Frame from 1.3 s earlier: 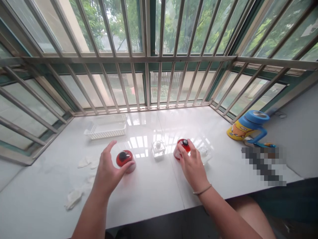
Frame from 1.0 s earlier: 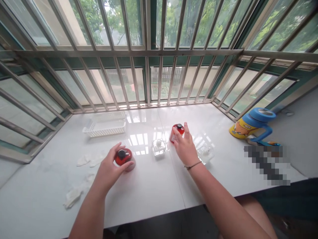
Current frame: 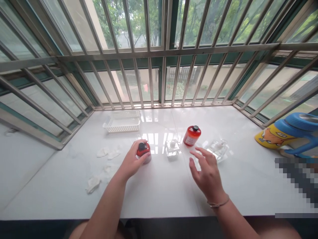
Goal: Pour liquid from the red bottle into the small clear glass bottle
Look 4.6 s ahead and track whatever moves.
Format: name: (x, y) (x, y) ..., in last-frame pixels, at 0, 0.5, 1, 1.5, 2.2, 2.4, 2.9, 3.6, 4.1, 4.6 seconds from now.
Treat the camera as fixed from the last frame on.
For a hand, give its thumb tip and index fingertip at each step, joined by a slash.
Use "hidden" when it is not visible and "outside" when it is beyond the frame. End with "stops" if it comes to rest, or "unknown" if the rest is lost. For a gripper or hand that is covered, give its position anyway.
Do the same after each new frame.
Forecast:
red bottle with label: (144, 152) (146, 154) (147, 161) (145, 160) (147, 164) (148, 166) (149, 162) (146, 183) (145, 178) (143, 173)
black bottle cap: (142, 147) (145, 149) hidden hidden hidden hidden hidden hidden (201, 179) (227, 180)
left hand: (148, 152)/(147, 143) (152, 158)/(149, 147) (157, 167)/(152, 146) (157, 168)/(147, 142) (158, 168)/(149, 143) (159, 168)/(149, 143) (159, 169)/(157, 150) (160, 192)/(153, 162) (152, 182)/(144, 161) (149, 178)/(134, 159)
right hand: (192, 160)/(190, 152) (158, 152)/(158, 147) (151, 162)/(149, 165) (152, 163)/(149, 158) (158, 164)/(149, 163) (158, 163)/(150, 166) (150, 164)/(149, 162) (157, 183)/(146, 183) (198, 178)/(196, 176) (219, 177)/(221, 173)

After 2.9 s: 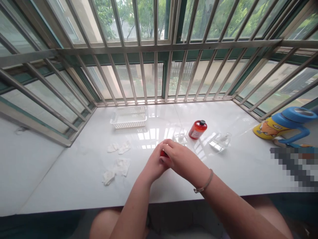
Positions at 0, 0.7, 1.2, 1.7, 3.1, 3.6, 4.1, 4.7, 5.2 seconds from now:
red bottle with label: (163, 155) (163, 172) (160, 168) (158, 164) stops
black bottle cap: hidden hidden (212, 167) (234, 167) (232, 166) stops
square clear glass bottle: (181, 140) (181, 140) (181, 140) (181, 140) (187, 183) stops
clear glass stopper: (181, 137) (181, 137) (181, 137) (181, 137) (186, 178) stops
left hand: (173, 160)/(170, 143) (177, 179)/(167, 154) (168, 172)/(158, 154) (165, 169)/(149, 152) (188, 192)/(192, 174) (189, 191)/(193, 176) (188, 186)/(195, 175) (191, 184)/(187, 179) (196, 193)/(183, 176)
right hand: (165, 156)/(163, 154) (175, 172)/(165, 172) (207, 167)/(205, 165) (225, 165)/(226, 162) (189, 187)/(189, 171) (189, 186)/(188, 173) (188, 189)/(189, 174) stops

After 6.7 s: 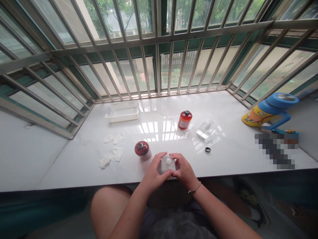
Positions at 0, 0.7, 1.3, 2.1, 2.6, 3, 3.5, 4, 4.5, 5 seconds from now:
red bottle with label: (143, 150) (143, 150) (143, 150) (143, 150) (143, 150) (143, 150) (143, 150) (149, 152) (149, 154) (150, 156)
clear glass stopper: (168, 161) (168, 162) (168, 161) (165, 159) (124, 154) hidden hidden hidden hidden hidden
left hand: (171, 172)/(167, 157) (167, 165)/(169, 159) (169, 164)/(168, 159) (166, 163)/(165, 156) (126, 157)/(123, 148) (114, 154)/(115, 150) (134, 152)/(129, 141) (155, 155)/(151, 143) (155, 158)/(151, 145) (155, 160)/(152, 147)

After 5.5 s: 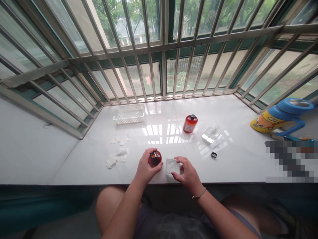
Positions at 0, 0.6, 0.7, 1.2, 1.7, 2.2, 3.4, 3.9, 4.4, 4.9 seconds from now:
red bottle with label: (155, 159) (155, 159) (155, 159) (155, 165) (157, 164) (157, 164) (161, 168) (162, 169) stops
square clear glass bottle: (173, 167) (172, 168) (173, 167) (173, 167) (175, 165) (179, 163) stops
left hand: (160, 162)/(156, 150) (161, 163)/(156, 151) (161, 163)/(156, 151) (163, 170)/(151, 155) (162, 172)/(154, 154) (165, 171)/(154, 157) (166, 179)/(164, 158) (167, 180)/(165, 159) stops
right hand: (173, 171)/(176, 163) (173, 171)/(176, 163) (173, 171)/(176, 162) (170, 174)/(173, 159) (173, 173)/(176, 158) (176, 172)/(180, 156) (180, 172)/(176, 155) (184, 171)/(174, 154) (186, 170)/(172, 155) (188, 170)/(171, 155)

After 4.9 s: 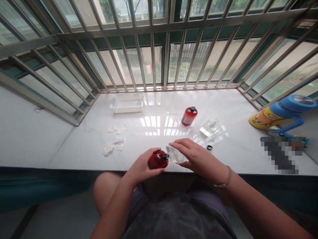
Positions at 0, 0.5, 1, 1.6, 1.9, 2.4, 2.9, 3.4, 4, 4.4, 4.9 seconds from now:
right hand: (183, 160)/(167, 146) (184, 161)/(167, 146) (183, 161)/(167, 146) (182, 160)/(167, 146) (182, 159)/(167, 146) (182, 157)/(166, 146) (182, 156)/(167, 145) (183, 156)/(168, 144) (182, 154)/(167, 145) (183, 152)/(168, 144) (181, 152)/(167, 144)

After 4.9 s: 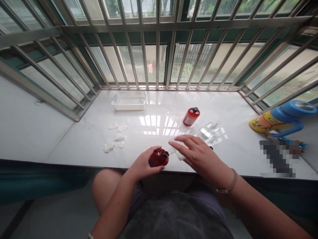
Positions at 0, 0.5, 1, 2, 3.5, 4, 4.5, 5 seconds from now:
left hand: (162, 168)/(161, 148) (162, 168)/(161, 148) (163, 168)/(161, 148) (167, 170)/(163, 149) (169, 168)/(164, 148) stops

